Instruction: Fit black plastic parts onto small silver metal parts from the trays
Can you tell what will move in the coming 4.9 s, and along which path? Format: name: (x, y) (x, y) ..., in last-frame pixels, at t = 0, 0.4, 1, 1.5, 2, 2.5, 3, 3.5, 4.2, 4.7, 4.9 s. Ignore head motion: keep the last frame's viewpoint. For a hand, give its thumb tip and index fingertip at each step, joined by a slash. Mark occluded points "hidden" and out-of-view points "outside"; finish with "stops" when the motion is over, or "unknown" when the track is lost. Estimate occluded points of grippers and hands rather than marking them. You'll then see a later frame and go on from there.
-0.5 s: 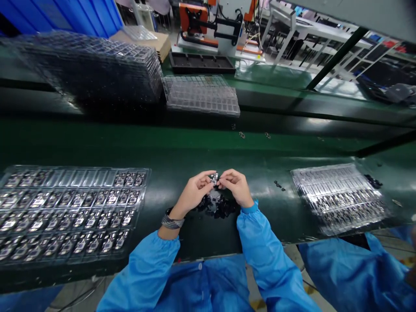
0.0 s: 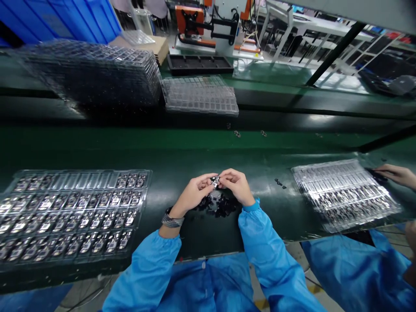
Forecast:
small silver metal part: (214, 181) (214, 182) (214, 182) (214, 181) (90, 198) (107, 183) (107, 184) hidden hidden hidden hidden
small silver metal part: (237, 133) (237, 133) (237, 133) (237, 133) (237, 133) (237, 133) (237, 133) (237, 133) (237, 133) (219, 136) (211, 137)
left hand: (215, 186)/(218, 176) (217, 187)/(219, 176) (217, 187)/(220, 176) (216, 188)/(217, 175) (103, 195)/(92, 195) (109, 183)/(108, 182) (109, 186)/(113, 182) (118, 189)/(121, 179) (174, 159)/(175, 156) (201, 133)/(197, 130) (200, 133)/(199, 128)
right hand: (219, 179)/(219, 178) (218, 181)/(216, 179) (216, 178)/(219, 183) (221, 174)/(220, 182) (216, 178)/(217, 181) (218, 178)/(217, 182) (218, 178)/(218, 182) (218, 178)/(217, 182) (212, 190)/(211, 191) (215, 192)/(211, 191) (213, 197)/(212, 196)

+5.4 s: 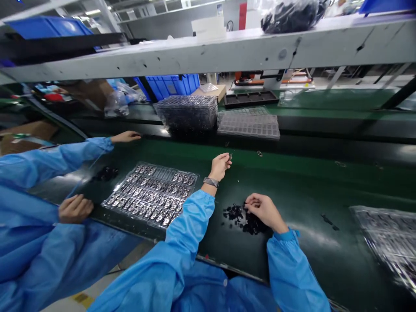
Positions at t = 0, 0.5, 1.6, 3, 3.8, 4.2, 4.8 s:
small silver metal part: (230, 157) (235, 183) (241, 186) (242, 190) stops
small black plastic piece: (246, 205) (250, 197) (247, 194) (245, 196) stops
left hand: (231, 155)/(230, 154) (238, 187)/(238, 183) (243, 195)/(245, 196) (246, 196)/(244, 203) (245, 198)/(243, 203) stops
right hand: (246, 206)/(248, 206) (249, 198)/(250, 196) (249, 195)/(250, 195) (247, 195)/(245, 200) (245, 197)/(244, 202) (244, 198)/(242, 202) (244, 199)/(240, 202)

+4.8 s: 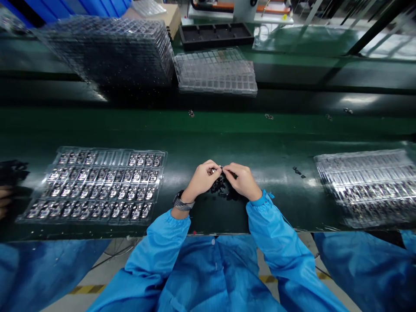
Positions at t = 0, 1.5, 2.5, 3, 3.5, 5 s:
small silver metal part: (219, 169) (211, 173) (222, 167) (223, 166) (224, 167) (120, 162)
left hand: (222, 170)/(221, 175) (218, 171)/(217, 178) (223, 171)/(224, 161) (225, 172)/(224, 162) (225, 173)/(226, 163) (128, 162)/(123, 158)
right hand: (224, 171)/(220, 174) (226, 167)/(226, 167) (228, 165)/(228, 165) (228, 165)/(228, 162) (227, 164)/(227, 170) (225, 169)/(224, 172)

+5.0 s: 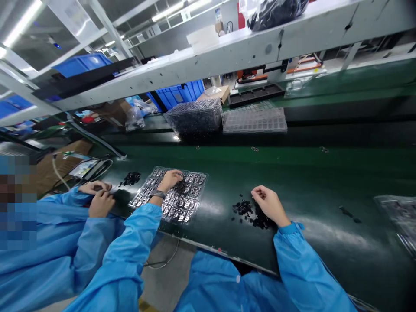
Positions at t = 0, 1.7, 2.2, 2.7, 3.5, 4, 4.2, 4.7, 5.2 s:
small silver metal part: (255, 149) (236, 147) (237, 174) (240, 179) (243, 182) (245, 184) stops
small black plastic piece: hidden (248, 196) (251, 192) (252, 190) (254, 188) (254, 190) (255, 190) hidden hidden
left hand: (185, 178)/(183, 175) (243, 146)/(240, 147) (242, 181)/(242, 178) (248, 186)/(247, 184) (250, 188)/(249, 186) stops
right hand: (252, 192)/(253, 196) (250, 197)/(250, 198) (253, 191)/(254, 191) (255, 188)/(255, 189) (256, 189)/(256, 188) (255, 190)/(256, 190) (255, 190)/(257, 189) (255, 191)/(257, 186) (254, 188)/(256, 190)

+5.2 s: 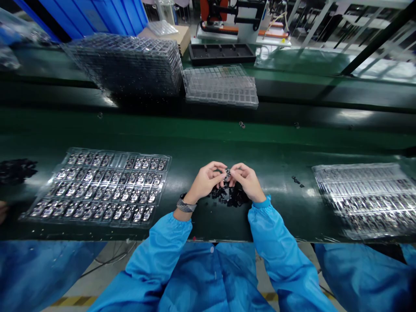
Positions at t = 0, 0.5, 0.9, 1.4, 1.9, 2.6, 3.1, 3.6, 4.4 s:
small silver metal part: (228, 174) (229, 174) (222, 178) (107, 170) (116, 162) (125, 164) hidden hidden hidden
left hand: (228, 175)/(226, 169) (229, 177)/(227, 170) (223, 181)/(221, 173) (116, 164)/(107, 161) (120, 163)/(116, 160) (126, 166)/(126, 163) (126, 162)/(125, 162) (120, 184)/(121, 185) (181, 133)/(179, 134)
right hand: (231, 172)/(231, 173) (231, 170)/(231, 177) (233, 169)/(231, 172) (227, 173)/(227, 176) (229, 173)/(228, 175) (230, 172)/(229, 176) (226, 178)/(225, 182) (227, 178)/(226, 181) (225, 186)/(223, 186)

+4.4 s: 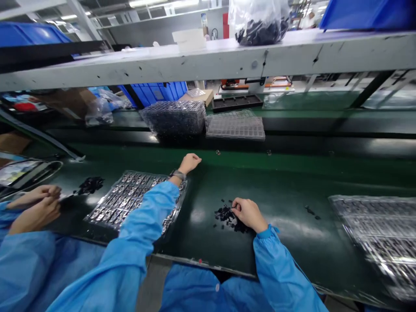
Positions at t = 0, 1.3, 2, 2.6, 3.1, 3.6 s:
small silver metal part: (218, 153) (225, 181) (227, 184) (229, 188) (231, 188) (232, 191)
left hand: (200, 161)/(199, 162) (227, 184)/(228, 180) (235, 193)/(236, 188) (238, 198)/(239, 193) stops
right hand: (234, 210)/(233, 209) (237, 197)/(239, 196) (239, 193)/(241, 194) (238, 194)/(241, 196) (236, 194)/(239, 199) (239, 192)/(239, 195)

